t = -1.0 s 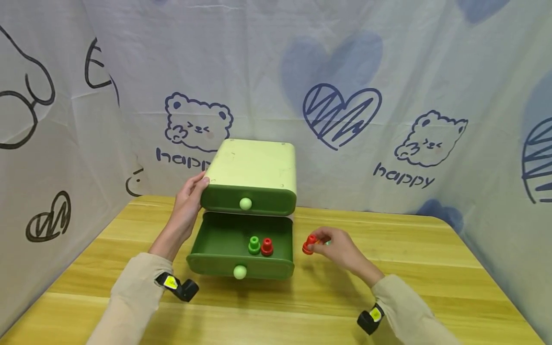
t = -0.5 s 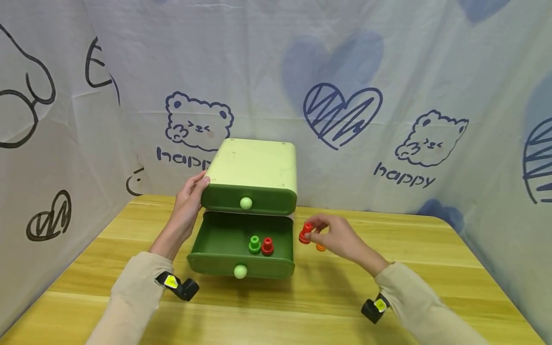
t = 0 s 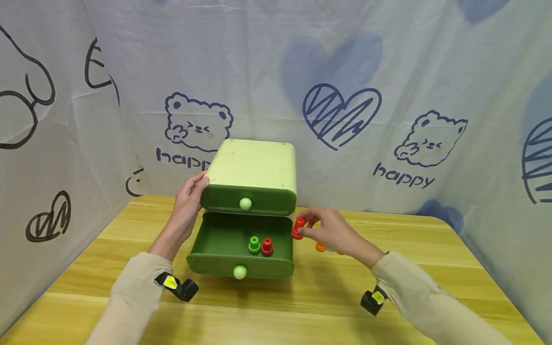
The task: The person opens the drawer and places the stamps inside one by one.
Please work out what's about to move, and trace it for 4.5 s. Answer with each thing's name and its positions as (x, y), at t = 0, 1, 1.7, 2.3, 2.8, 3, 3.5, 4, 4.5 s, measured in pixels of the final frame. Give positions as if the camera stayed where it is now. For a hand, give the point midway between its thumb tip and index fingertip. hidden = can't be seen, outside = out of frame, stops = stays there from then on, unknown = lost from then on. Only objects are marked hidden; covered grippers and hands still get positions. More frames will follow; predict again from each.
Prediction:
red stamp: (298, 228) (275, 236) (269, 235) (270, 237) (270, 237) (270, 237) (270, 237) (270, 237) (271, 227)
right hand: (295, 223) (273, 230) (268, 231) (271, 227) (271, 229) (270, 242) (246, 277) (237, 274) (240, 258)

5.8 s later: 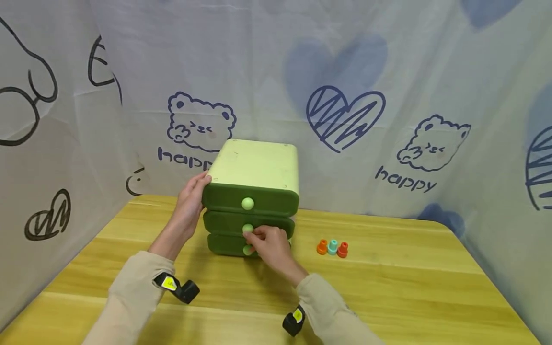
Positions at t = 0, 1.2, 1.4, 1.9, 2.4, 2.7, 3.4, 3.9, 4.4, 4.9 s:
green drawer with round knob: (246, 246) (246, 245) (247, 245) (247, 246) (247, 249) (247, 251) (245, 258) (244, 265) (243, 272) (242, 274)
right hand: (245, 233) (247, 252) (244, 251) (244, 253) (243, 259) (244, 260) (240, 274) (237, 288) (237, 302) (238, 306)

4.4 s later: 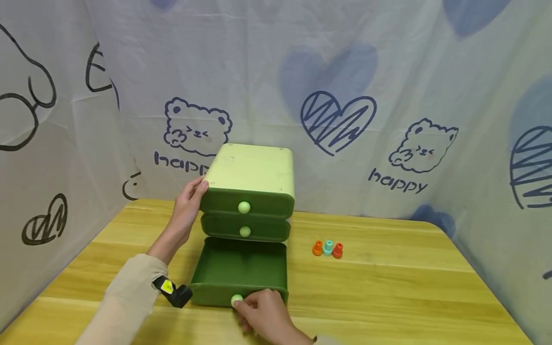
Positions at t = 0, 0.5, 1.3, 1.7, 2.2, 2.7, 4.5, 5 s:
red stamp: (338, 251) (338, 251) (338, 251) (338, 251) (338, 250) (342, 250) (288, 255) (272, 260)
right hand: (234, 304) (235, 308) (317, 241) (335, 237) (333, 244) (337, 244) (284, 250) (269, 254)

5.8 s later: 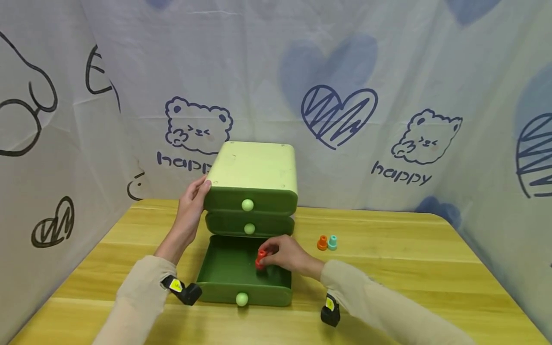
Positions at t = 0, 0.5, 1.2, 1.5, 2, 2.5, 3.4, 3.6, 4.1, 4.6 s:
light blue stamp: (333, 242) (333, 242) (333, 242) (333, 242) (333, 242) (333, 242) (334, 244) (334, 246) (326, 249) (309, 256)
right hand: (258, 253) (257, 257) (265, 248) (287, 237) (324, 226) (329, 233) (328, 237) (329, 238) (322, 242) (305, 246)

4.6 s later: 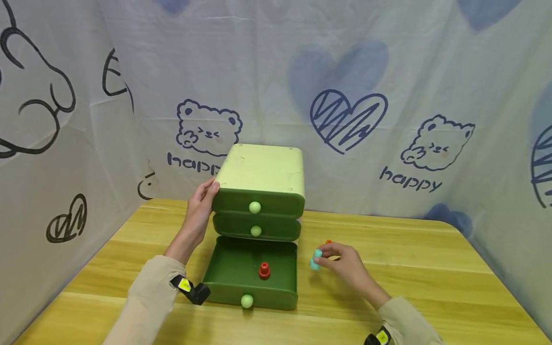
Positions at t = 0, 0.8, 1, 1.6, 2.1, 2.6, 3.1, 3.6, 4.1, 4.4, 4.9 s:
light blue stamp: (316, 260) (293, 262) (287, 264) (271, 270) (267, 277) stops
right hand: (312, 250) (289, 255) (283, 257) (269, 265) (265, 270) (264, 269) (272, 259) (314, 235) (328, 232) (327, 235) (325, 240)

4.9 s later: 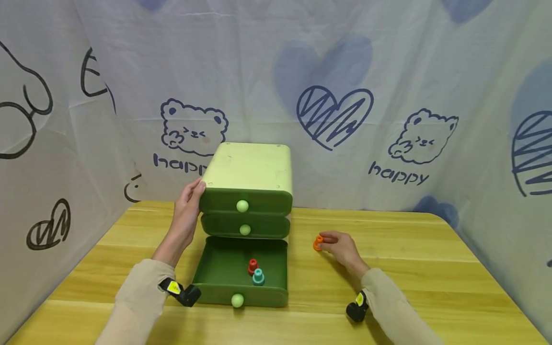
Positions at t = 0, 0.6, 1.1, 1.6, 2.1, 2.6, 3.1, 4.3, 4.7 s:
orange stamp: (318, 243) (317, 244) (319, 245) (313, 248) (302, 252) (291, 253) (280, 254) (264, 258) (264, 261)
right hand: (315, 236) (314, 236) (316, 238) (310, 241) (299, 244) (290, 246) (277, 247) (264, 253) (262, 256)

